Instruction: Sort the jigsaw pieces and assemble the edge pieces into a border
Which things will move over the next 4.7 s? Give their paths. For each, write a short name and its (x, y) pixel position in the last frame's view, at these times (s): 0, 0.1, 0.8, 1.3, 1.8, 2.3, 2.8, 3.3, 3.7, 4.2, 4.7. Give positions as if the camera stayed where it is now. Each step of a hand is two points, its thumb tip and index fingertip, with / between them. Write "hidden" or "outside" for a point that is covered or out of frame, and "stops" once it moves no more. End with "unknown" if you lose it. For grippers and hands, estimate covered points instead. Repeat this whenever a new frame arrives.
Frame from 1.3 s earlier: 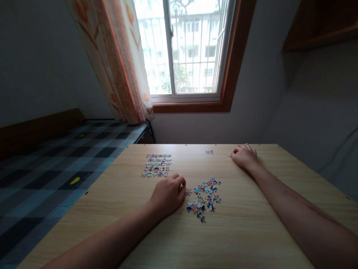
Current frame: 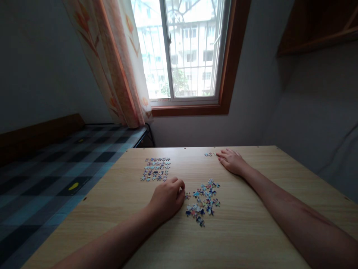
small multicolored jigsaw piece: hidden (181, 189) (181, 188) (181, 187) (188, 181) (189, 181) (189, 180) (205, 169) (208, 166) stops
left hand: (181, 191)/(182, 192) (181, 191)/(183, 192) (181, 191)/(182, 192) (180, 191)/(184, 191) (182, 189)/(186, 186) stops
right hand: (219, 158)/(217, 154) (218, 159)/(215, 155) (218, 158)/(215, 152) (218, 159)/(214, 154) (209, 165)/(204, 165) (196, 183)/(191, 184) (196, 184)/(190, 186) (206, 167)/(210, 175) (208, 164)/(213, 172) (208, 165)/(212, 169) (208, 165)/(209, 167)

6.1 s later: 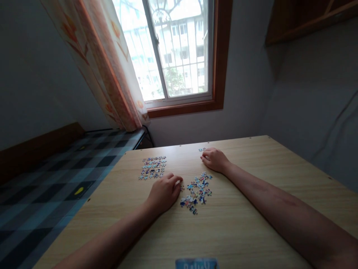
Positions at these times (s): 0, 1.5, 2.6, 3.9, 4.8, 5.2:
small multicolored jigsaw piece: (201, 157) (216, 150) (213, 149) hidden (212, 149) (212, 149)
small grayish jigsaw piece: (182, 188) (181, 189) (181, 189) (183, 179) stops
small bluish jigsaw piece: (204, 174) (204, 174) (204, 174) (204, 165) (196, 165) (197, 164)
left hand: (179, 183)/(182, 182) (173, 188)/(181, 190) (172, 188)/(182, 189) (176, 187)/(184, 183) stops
right hand: (202, 157)/(204, 161) (218, 150)/(218, 152) (215, 149)/(212, 150) (205, 162)/(201, 157) (197, 167)/(197, 169) (198, 164)/(199, 167)

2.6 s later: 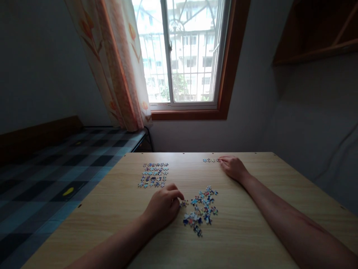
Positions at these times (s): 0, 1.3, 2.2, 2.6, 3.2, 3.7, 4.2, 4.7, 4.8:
small grayish jigsaw piece: (184, 203) (186, 191) stops
small bluish jigsaw piece: (209, 188) (208, 178) (201, 177) (202, 175) (204, 170) stops
left hand: (174, 200)/(184, 203) (178, 199)/(186, 195) stops
right hand: (220, 160)/(217, 161) (209, 174)/(206, 168) (202, 179)/(201, 181) (203, 176)/(203, 179) (206, 173)/(204, 174) (206, 173)/(204, 173) (205, 173)/(202, 170) (206, 173)/(202, 171) (206, 173)/(202, 168)

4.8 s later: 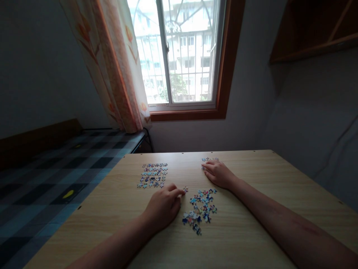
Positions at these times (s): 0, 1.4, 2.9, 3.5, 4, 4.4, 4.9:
right hand: (205, 172)/(201, 167) (210, 168)/(205, 166) (208, 169)/(203, 167) (208, 170)/(203, 167) (208, 169)/(203, 166) (208, 169)/(203, 166) (210, 166)/(205, 160)

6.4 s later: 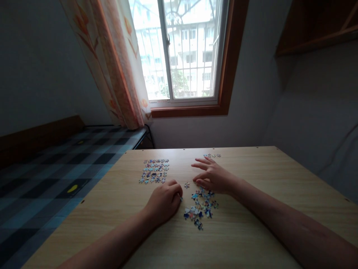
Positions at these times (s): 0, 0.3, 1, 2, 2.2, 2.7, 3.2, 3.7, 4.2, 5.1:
small grayish jigsaw piece: (187, 185) (187, 185) (203, 172) (209, 164) stops
right hand: (197, 183)/(193, 183) (196, 187)/(189, 185) (203, 173)/(206, 175) (211, 164)/(211, 166) stops

